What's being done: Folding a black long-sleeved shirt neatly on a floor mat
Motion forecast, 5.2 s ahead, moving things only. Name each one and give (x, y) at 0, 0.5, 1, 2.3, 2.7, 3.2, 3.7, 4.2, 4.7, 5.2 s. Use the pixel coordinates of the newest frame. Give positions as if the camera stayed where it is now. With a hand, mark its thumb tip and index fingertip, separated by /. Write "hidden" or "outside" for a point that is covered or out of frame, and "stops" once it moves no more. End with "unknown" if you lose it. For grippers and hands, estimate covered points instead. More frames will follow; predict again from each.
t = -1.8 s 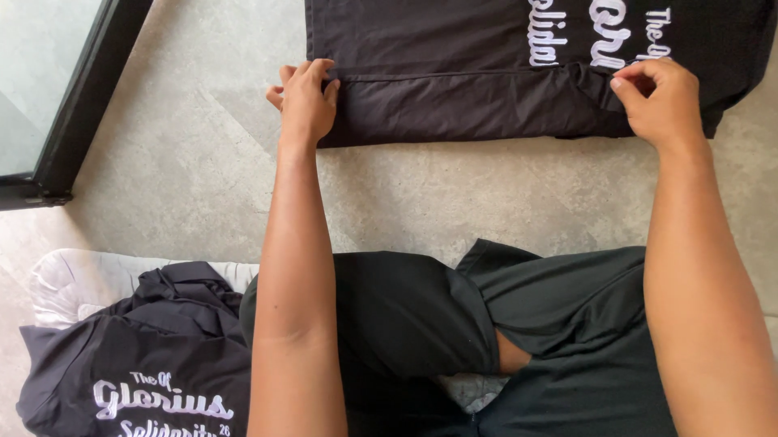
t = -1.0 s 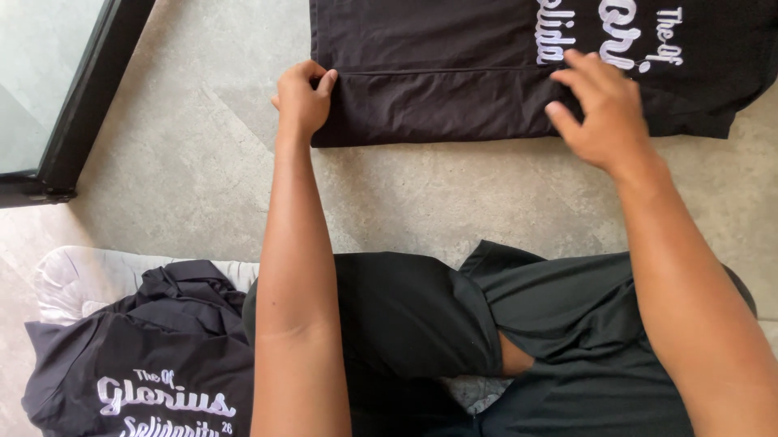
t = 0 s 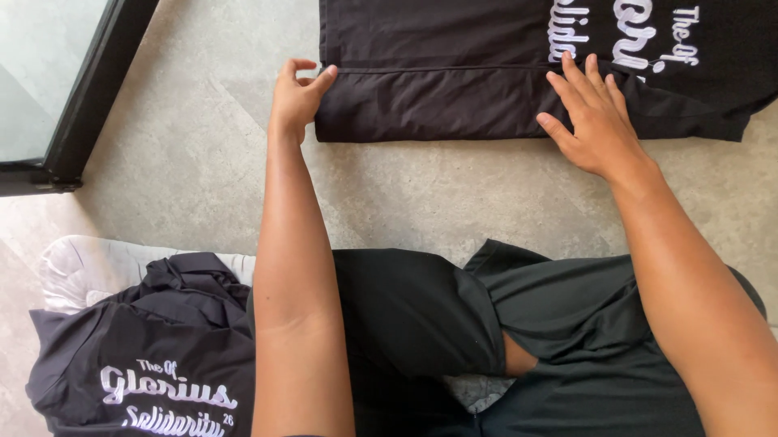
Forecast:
black long-sleeved shirt with white lettering: (542, 40) (541, 43) (542, 45) (549, 39) (554, 31) (552, 35) (541, 101) (543, 97) stops
left hand: (332, 67)/(314, 66) (346, 102)/(321, 81) (340, 95)/(316, 82) (505, 136)/(503, 91) (394, 117)/(387, 81) (376, 132)/(361, 98) (405, 207)/(384, 161) (435, 231)/(436, 191) (441, 223)/(435, 192) (434, 189)/(422, 171)
right hand: (542, 117)/(551, 74) (542, 116)/(549, 76) (540, 119)/(548, 77) (540, 123)/(556, 74) (541, 126)/(555, 78) (537, 141)/(551, 92) (536, 214)/(542, 170) (675, 191)/(670, 181) (658, 168)/(649, 163) (637, 167)/(635, 163)

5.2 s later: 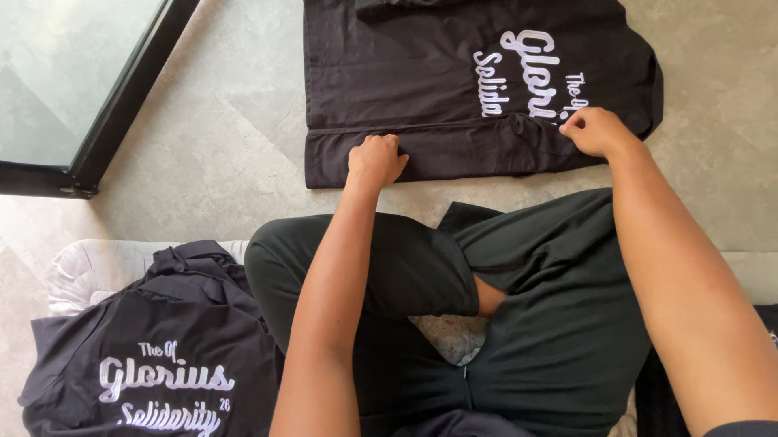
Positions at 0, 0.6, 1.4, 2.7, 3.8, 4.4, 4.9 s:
left hand: (405, 161)/(395, 150) (394, 138)/(385, 135) (394, 127)/(390, 128) (337, 136)/(332, 128) (506, 152)/(493, 121) (335, 179)/(336, 145) (331, 180)/(336, 141)
right hand: (564, 131)/(564, 131) (530, 127)/(529, 115) (500, 121)/(504, 116) (501, 119)/(509, 115) (504, 121)/(513, 113) (504, 124)/(512, 117) (459, 161)/(455, 136)

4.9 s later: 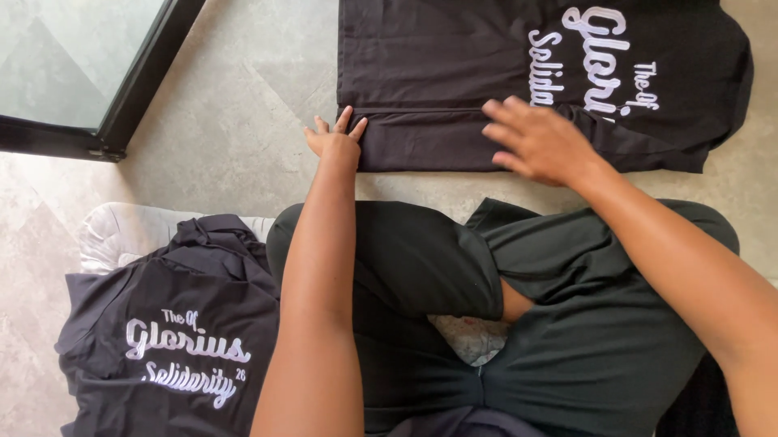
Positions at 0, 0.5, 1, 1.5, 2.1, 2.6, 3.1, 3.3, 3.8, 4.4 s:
black long-sleeved shirt with white lettering: (532, 70) (533, 70) (530, 71) (530, 74) (533, 80) (529, 72) (519, 64) (515, 66) (517, 62) (523, 59)
left hand: (353, 164)/(362, 122) (348, 162)/(358, 127) (416, 168)/(413, 129) (435, 203)/(440, 168) (412, 206)/(404, 171) (362, 164)/(357, 152) (351, 127)/(334, 100) (344, 121)/(338, 109) (342, 115)/(340, 109) (355, 123)/(335, 121)
right hand: (495, 158)/(493, 129) (518, 185)/(511, 134) (524, 172)/(512, 133) (537, 197)/(531, 168) (541, 201)/(533, 172) (535, 188)/(531, 173) (530, 174)/(530, 176) (530, 169)/(537, 182) (530, 166)/(537, 180) (535, 171)/(537, 176)

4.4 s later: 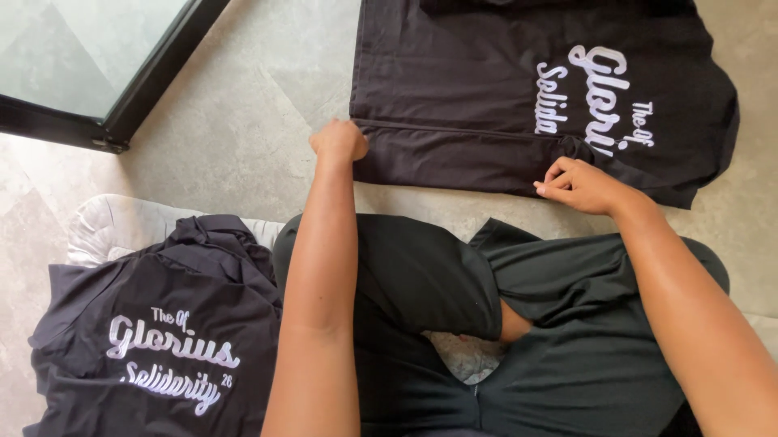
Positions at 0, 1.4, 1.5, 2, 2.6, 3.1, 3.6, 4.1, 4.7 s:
left hand: (369, 136)/(349, 132) (437, 180)/(436, 155) (435, 182)/(431, 158) (365, 171)/(359, 167) (422, 173)/(411, 158) (423, 169)/(411, 156) (427, 177)/(416, 158) (464, 233)/(468, 192) (474, 229)/(467, 195)
right hand: (541, 195)/(542, 200) (544, 197)/(544, 200) (544, 197)/(544, 200) (544, 197)/(545, 203) (549, 186)/(548, 185) (612, 162)/(613, 156) (561, 178)/(562, 171) (540, 230)/(534, 209) (528, 247)/(526, 207)

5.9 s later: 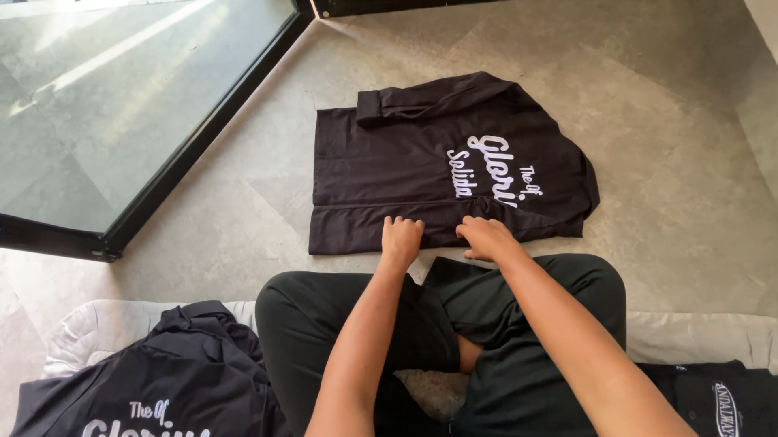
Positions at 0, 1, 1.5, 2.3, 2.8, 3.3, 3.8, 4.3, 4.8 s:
left hand: (411, 240)/(416, 231) (429, 214)/(411, 218) (370, 127)/(368, 106) (346, 80)/(348, 74) (346, 136)/(330, 135) (342, 133)/(337, 129) (335, 107)/(336, 106) (327, 107)/(325, 108) (326, 103)/(325, 104)
right hand: (465, 255)/(461, 236) (453, 218)/(459, 222) unknown

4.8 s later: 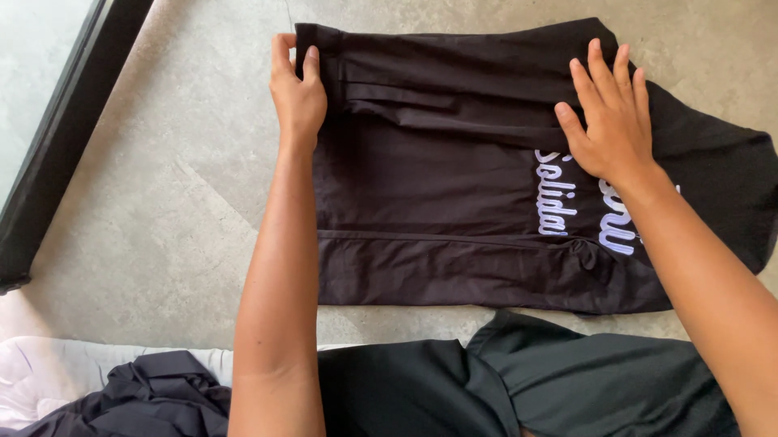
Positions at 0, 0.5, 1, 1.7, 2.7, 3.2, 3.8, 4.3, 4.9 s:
left hand: (310, 52)/(309, 56) (410, 72)/(385, 39) (385, 79)/(365, 41) (348, 131)/(358, 68) (364, 88)/(332, 98) (339, 55)/(338, 35) (337, 42)/(335, 34) (428, 50)/(399, 10) (404, 65)/(384, 21)
right hand: (560, 105)/(574, 61) (557, 107)/(573, 62) (560, 109)/(574, 64) (624, 136)/(646, 79) (608, 137)/(601, 127) unknown

